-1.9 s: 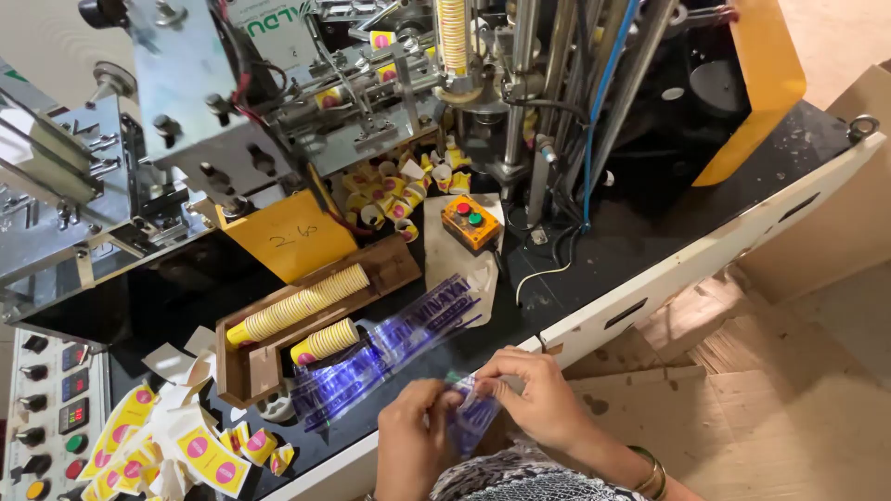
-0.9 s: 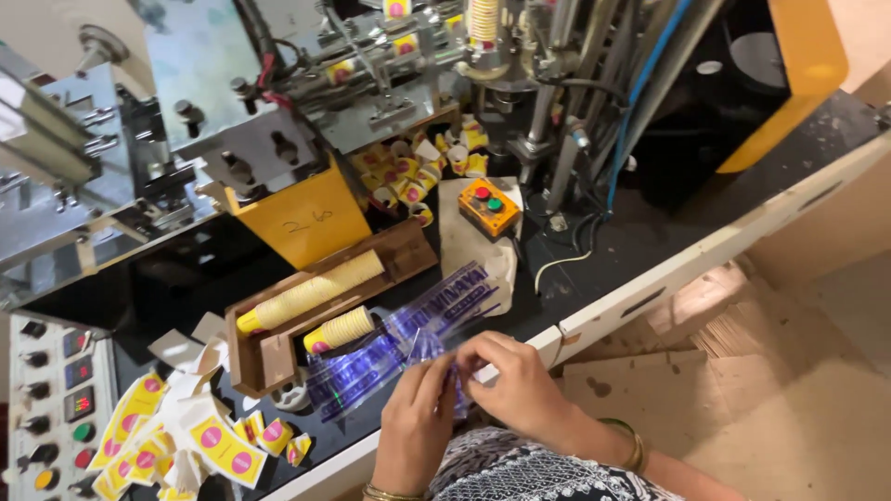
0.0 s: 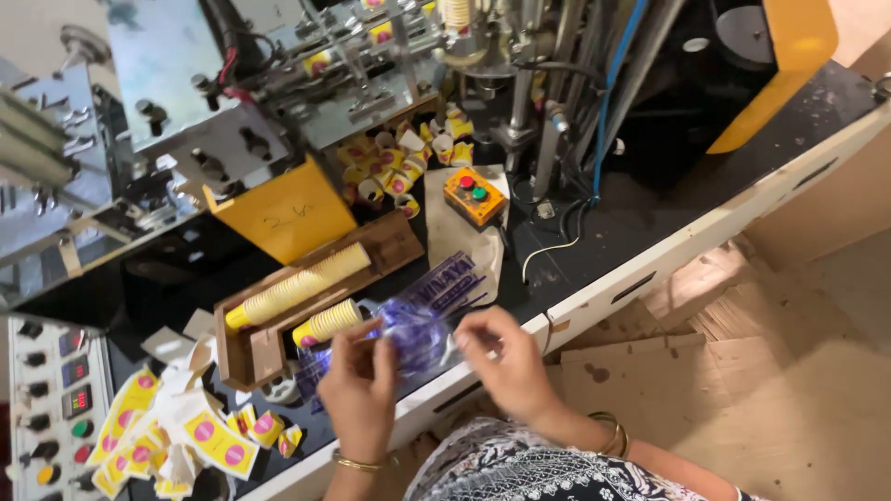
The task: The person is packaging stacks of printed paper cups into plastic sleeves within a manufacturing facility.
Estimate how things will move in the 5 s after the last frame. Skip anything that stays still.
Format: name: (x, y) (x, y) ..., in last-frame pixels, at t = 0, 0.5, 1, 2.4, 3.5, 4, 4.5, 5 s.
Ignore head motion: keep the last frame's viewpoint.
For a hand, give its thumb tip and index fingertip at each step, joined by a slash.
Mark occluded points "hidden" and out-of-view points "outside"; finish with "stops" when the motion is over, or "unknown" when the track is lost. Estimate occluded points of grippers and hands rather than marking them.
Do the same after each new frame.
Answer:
clear plastic sleeve with purple print: (415, 341) (462, 361) (437, 337) (431, 326) (443, 271) (379, 231) (451, 336) (453, 377)
long stack of yellow paper cups: (298, 287) (298, 287) (298, 287) (318, 294) (412, 393) (441, 377) (451, 351) (449, 383)
left hand: (385, 338)/(376, 324) (474, 383)/(465, 345) (338, 320)/(332, 312) (272, 323)/(264, 289) (395, 257)/(406, 219) (376, 278)/(365, 261) (446, 489)/(424, 489) (432, 365)/(407, 366)
right hand: (455, 352)/(453, 346) (500, 328)/(495, 310) (458, 291)/(443, 293) (434, 285)/(434, 288) (410, 188)/(422, 185) (450, 252)/(443, 262) (526, 486)/(544, 479) (449, 340)/(460, 335)

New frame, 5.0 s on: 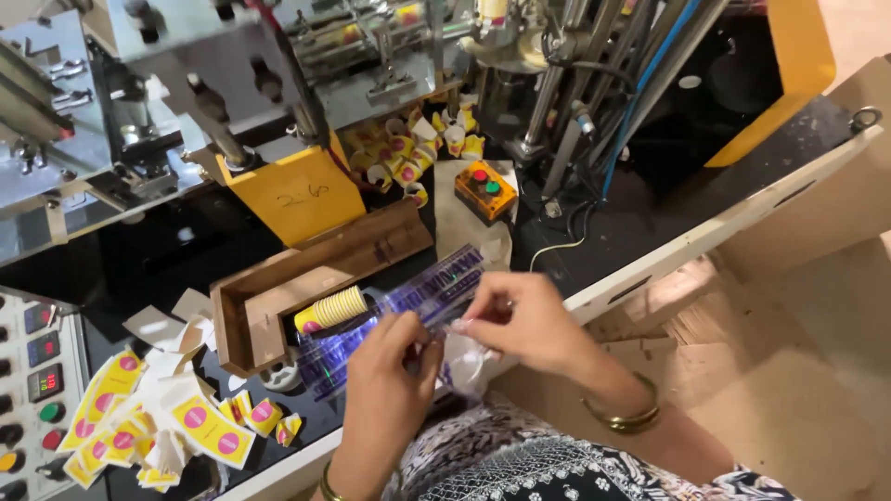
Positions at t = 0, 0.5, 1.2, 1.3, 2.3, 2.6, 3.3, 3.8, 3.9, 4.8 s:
clear plastic sleeve with purple print: (464, 362) (456, 366) (439, 399) (440, 388) (498, 387) (489, 377) (451, 390) (398, 478) (392, 499) hidden
long stack of yellow paper cups: (464, 366) (452, 363) (439, 407) (442, 406) (488, 390) (482, 368) (453, 400) (402, 483) outside hidden
left hand: (444, 349)/(420, 348) (414, 366)/(432, 335) (405, 360)/(432, 385) (424, 362)/(454, 374) (462, 382)/(465, 364) (460, 391)/(468, 380) (435, 371)/(431, 373) (424, 490)/(387, 422) outside/(377, 479) (312, 389)/(304, 365)
right hand: (460, 325)/(471, 320) (490, 338)/(505, 334) (475, 431)/(464, 434) (465, 443)/(452, 446) (489, 394)/(492, 374) (499, 385)/(502, 366) (469, 398)/(495, 386) (403, 478)/(416, 475) outside (401, 437)/(384, 412)

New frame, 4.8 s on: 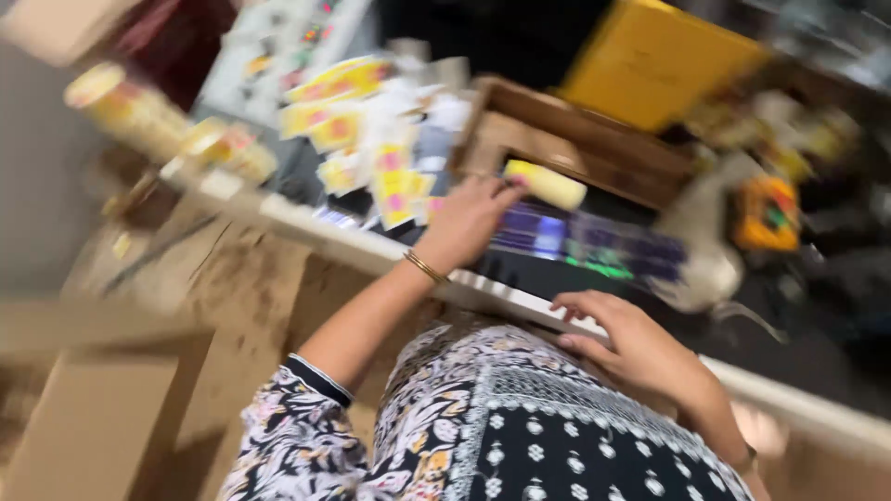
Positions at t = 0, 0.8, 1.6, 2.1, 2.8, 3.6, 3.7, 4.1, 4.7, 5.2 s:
short stack of yellow paper cups: (544, 184) (553, 141) (569, 141) (569, 141) (569, 141) (524, 117) (513, 122) (489, 137) (489, 137) hidden
long stack of yellow paper cups: outside outside outside outside (772, 254) (603, 165) (597, 165) (577, 168) (565, 159) (569, 160)
short stack of yellow paper cups: hidden hidden hidden hidden hidden hidden hidden hidden (656, 196) (649, 242)
left hand: (506, 221)/(521, 198) (526, 158)/(568, 151) outside outside (645, 220)/(679, 204) (547, 144)/(572, 127) (538, 146)/(564, 128) (555, 191)/(573, 157) (609, 208)/(630, 174) (531, 241)/(546, 230)
right hand: (562, 338)/(558, 304) (666, 376)/(688, 349) unknown

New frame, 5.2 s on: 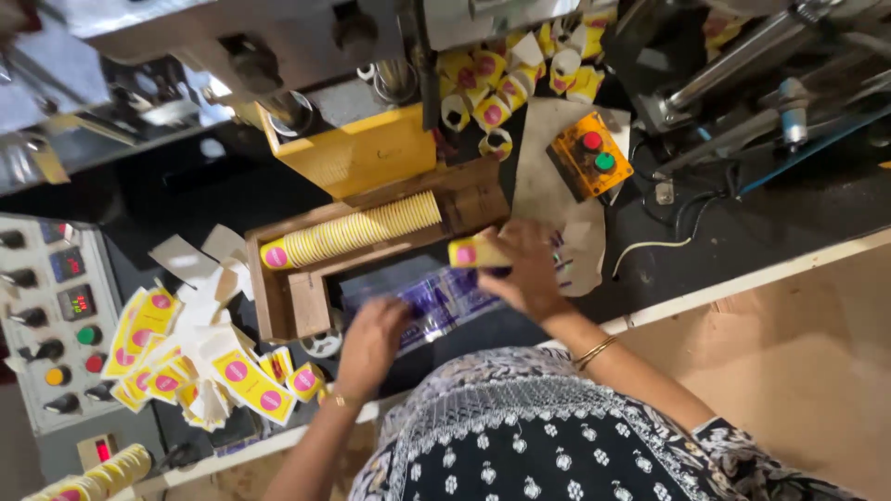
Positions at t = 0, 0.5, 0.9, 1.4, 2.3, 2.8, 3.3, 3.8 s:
short stack of yellow paper cups: (480, 253) (436, 300) stops
clear plastic sleeve with purple print: hidden hidden hidden (432, 323) (456, 318) (434, 329) (507, 289) (541, 297)
pile of purple-printed plastic sleeves: (443, 299) (443, 299) (462, 299) (447, 324) (448, 350) (446, 385) stops
left hand: (400, 324)/(403, 305) (396, 344)/(400, 323) (397, 344)/(400, 343) (366, 346)/(364, 348) (429, 335)/(427, 297) (322, 322)/(319, 314) (359, 315)/(352, 309) (429, 350)/(398, 308)
right hand: (480, 277)/(482, 237) (453, 311)/(449, 292) (471, 331)/(472, 317) (469, 337)/(467, 275) (467, 304)/(472, 293) (561, 262)/(556, 256) (665, 219)/(671, 216) (674, 219)/(685, 223)

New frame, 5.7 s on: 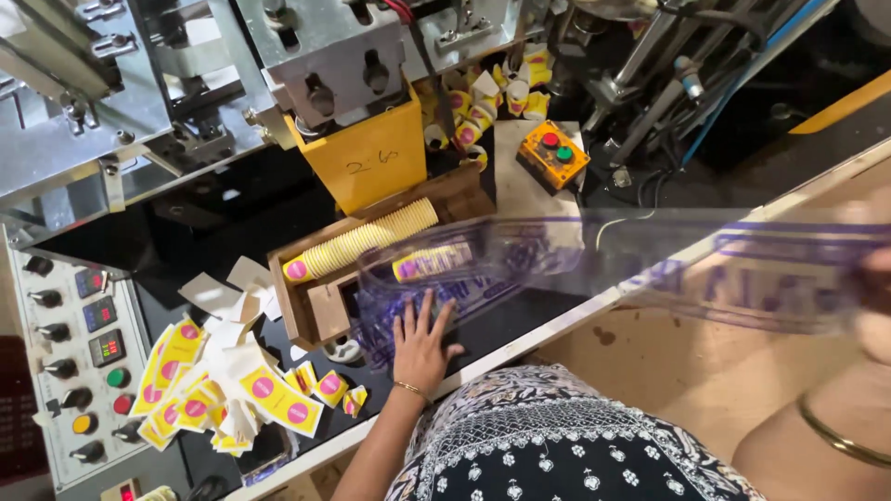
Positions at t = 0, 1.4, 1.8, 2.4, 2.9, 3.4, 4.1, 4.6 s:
clear plastic sleeve with purple print: (654, 264) hidden (813, 412) (576, 378) (558, 314) (548, 303) (556, 303) (539, 304)
left hand: (462, 344)/(450, 297) (427, 333)/(413, 301) (424, 300)/(417, 277) (550, 386)/(544, 350) (572, 320)/(554, 293) (551, 297)/(542, 291) (550, 292)/(552, 278) (515, 279)/(512, 269)

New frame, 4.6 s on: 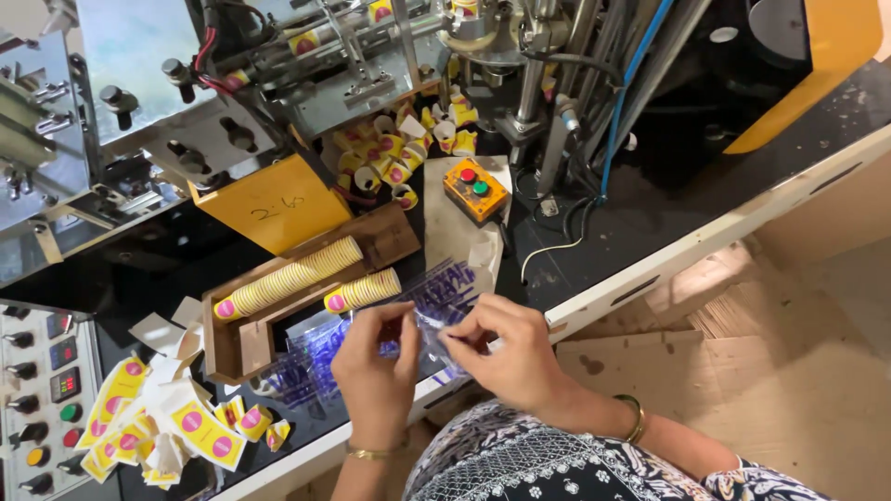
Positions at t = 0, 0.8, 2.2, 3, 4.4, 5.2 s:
long stack of yellow paper cups: (288, 278) (288, 278) (311, 261) (299, 283) (408, 378) (423, 368)
clear plastic sleeve with purple print: (434, 341) (443, 356) (459, 312) (440, 322) (396, 202) (388, 202)
left hand: (413, 317)/(407, 308) (433, 345)/(422, 337) (270, 309)/(264, 288) (239, 299)/(239, 267) (413, 243)/(406, 197) (369, 239)/(367, 255)
right hand: (450, 338)/(459, 336) (447, 330)/(449, 329) (401, 256)/(400, 262) (424, 280)/(433, 290) (396, 194)/(415, 193) (420, 239)/(429, 236)

